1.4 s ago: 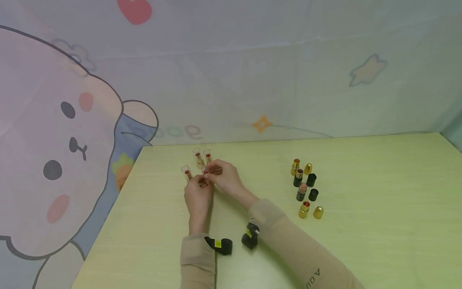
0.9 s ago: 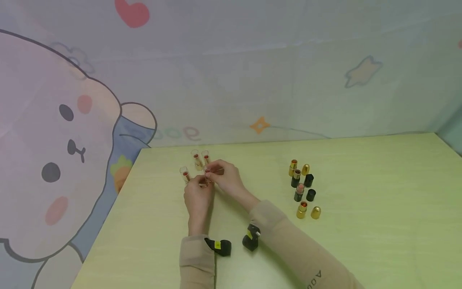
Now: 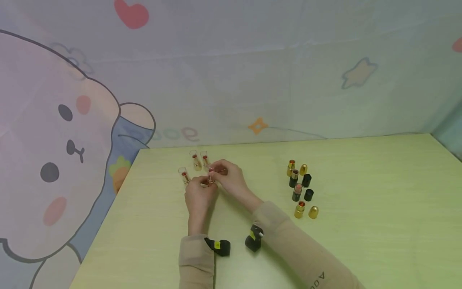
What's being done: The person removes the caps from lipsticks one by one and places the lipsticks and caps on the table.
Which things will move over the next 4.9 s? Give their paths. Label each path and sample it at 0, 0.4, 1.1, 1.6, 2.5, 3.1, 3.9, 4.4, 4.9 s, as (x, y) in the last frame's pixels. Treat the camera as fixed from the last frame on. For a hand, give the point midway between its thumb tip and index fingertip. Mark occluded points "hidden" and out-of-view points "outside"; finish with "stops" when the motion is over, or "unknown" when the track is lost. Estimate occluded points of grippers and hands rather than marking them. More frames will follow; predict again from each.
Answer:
rose-gold lipstick: (211, 179) (212, 178) (214, 175) (215, 174) (216, 170) (219, 163) (231, 161) (233, 164) (233, 165)
clear lipstick cap: (211, 172) (212, 170) (215, 165) (216, 161) (226, 153) (237, 154) (245, 158) (245, 162) (245, 163)
left hand: (220, 180) (221, 180) (223, 177) (224, 175) (225, 171) (229, 164) (240, 163) (242, 166) (242, 167)
right hand: (219, 168) (220, 167) (223, 162) (225, 159) (234, 151) (244, 153) (252, 158) (252, 161) (251, 162)

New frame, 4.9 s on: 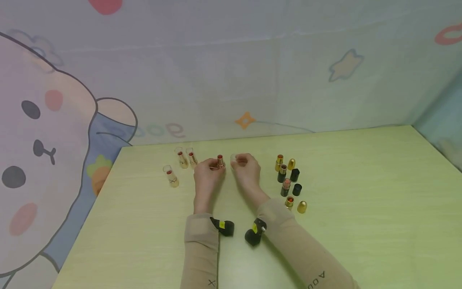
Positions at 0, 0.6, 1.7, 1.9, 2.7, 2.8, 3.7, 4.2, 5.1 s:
left hand: (230, 164) (230, 165) (226, 164) (224, 163) (207, 159) (207, 161) (204, 161) (205, 162) (205, 165)
right hand: (240, 159) (239, 160) (242, 156) (241, 153) (226, 143) (221, 144) (202, 147) (200, 148) (201, 153)

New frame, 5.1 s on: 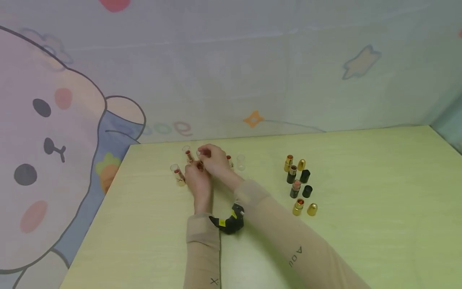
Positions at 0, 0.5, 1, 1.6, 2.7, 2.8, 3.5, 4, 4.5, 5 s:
rose-gold lipstick: (200, 160) (201, 161) (202, 160) (206, 158) (220, 154) (221, 154) (224, 158) (225, 160) (224, 164) (226, 170)
clear lipstick cap: (199, 153) (200, 152) (201, 151) (205, 149) (223, 140) (225, 139) (236, 140) (244, 144) (244, 156) (244, 164)
left hand: (212, 164) (213, 161) (214, 158) (218, 159) (229, 156) (230, 157) (232, 160) (233, 164) (234, 168) (236, 173)
right hand: (208, 152) (209, 150) (210, 148) (213, 146) (230, 138) (231, 138) (241, 138) (249, 143) (249, 154) (250, 160)

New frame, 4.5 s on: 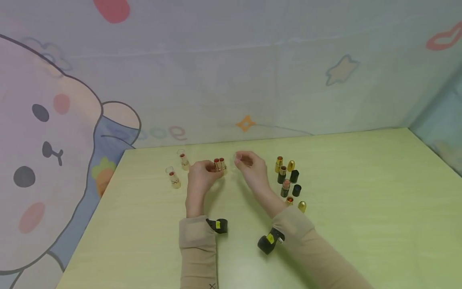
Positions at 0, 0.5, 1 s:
rose-gold lipstick: (217, 165) (220, 171) (221, 174)
clear lipstick cap: (237, 157) (237, 165) (236, 170)
right hand: (242, 156) (243, 162) (242, 166)

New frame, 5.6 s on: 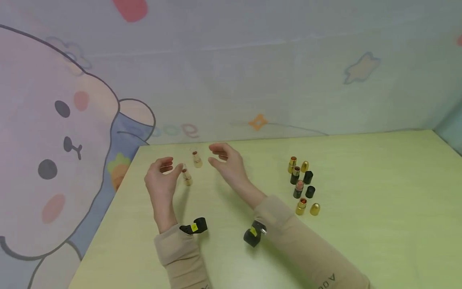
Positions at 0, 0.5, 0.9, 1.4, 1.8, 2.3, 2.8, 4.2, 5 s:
rose-gold lipstick: (187, 177) (187, 177) (187, 177) (186, 178) (186, 177) (186, 177) (185, 177) (194, 173) (213, 176)
clear lipstick cap: (183, 169) (183, 169) (183, 169) (184, 170) (183, 168) (183, 169) (183, 169) (192, 163) (215, 164)
left hand: (188, 160) (191, 168) (194, 170) (196, 172) (198, 175) (198, 176) (198, 177) (206, 174) (221, 178)
right hand: (217, 152) (204, 159) (199, 162) (194, 164) (196, 165) (194, 167) (193, 168) (200, 162) (223, 161)

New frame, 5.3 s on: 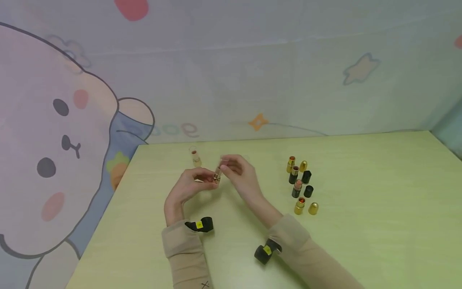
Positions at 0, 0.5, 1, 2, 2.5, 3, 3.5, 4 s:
rose-gold lipstick: (217, 176) (225, 177) (227, 179) (227, 180) (230, 182) (230, 184) stops
clear lipstick cap: (222, 164) (232, 164) (238, 166) (248, 174) (247, 179) (246, 183) stops
left hand: (224, 178) (230, 180) (232, 182) (236, 185) (238, 186) stops
right hand: (229, 161) (239, 161) (246, 163) (253, 173) (253, 178) (252, 182) stops

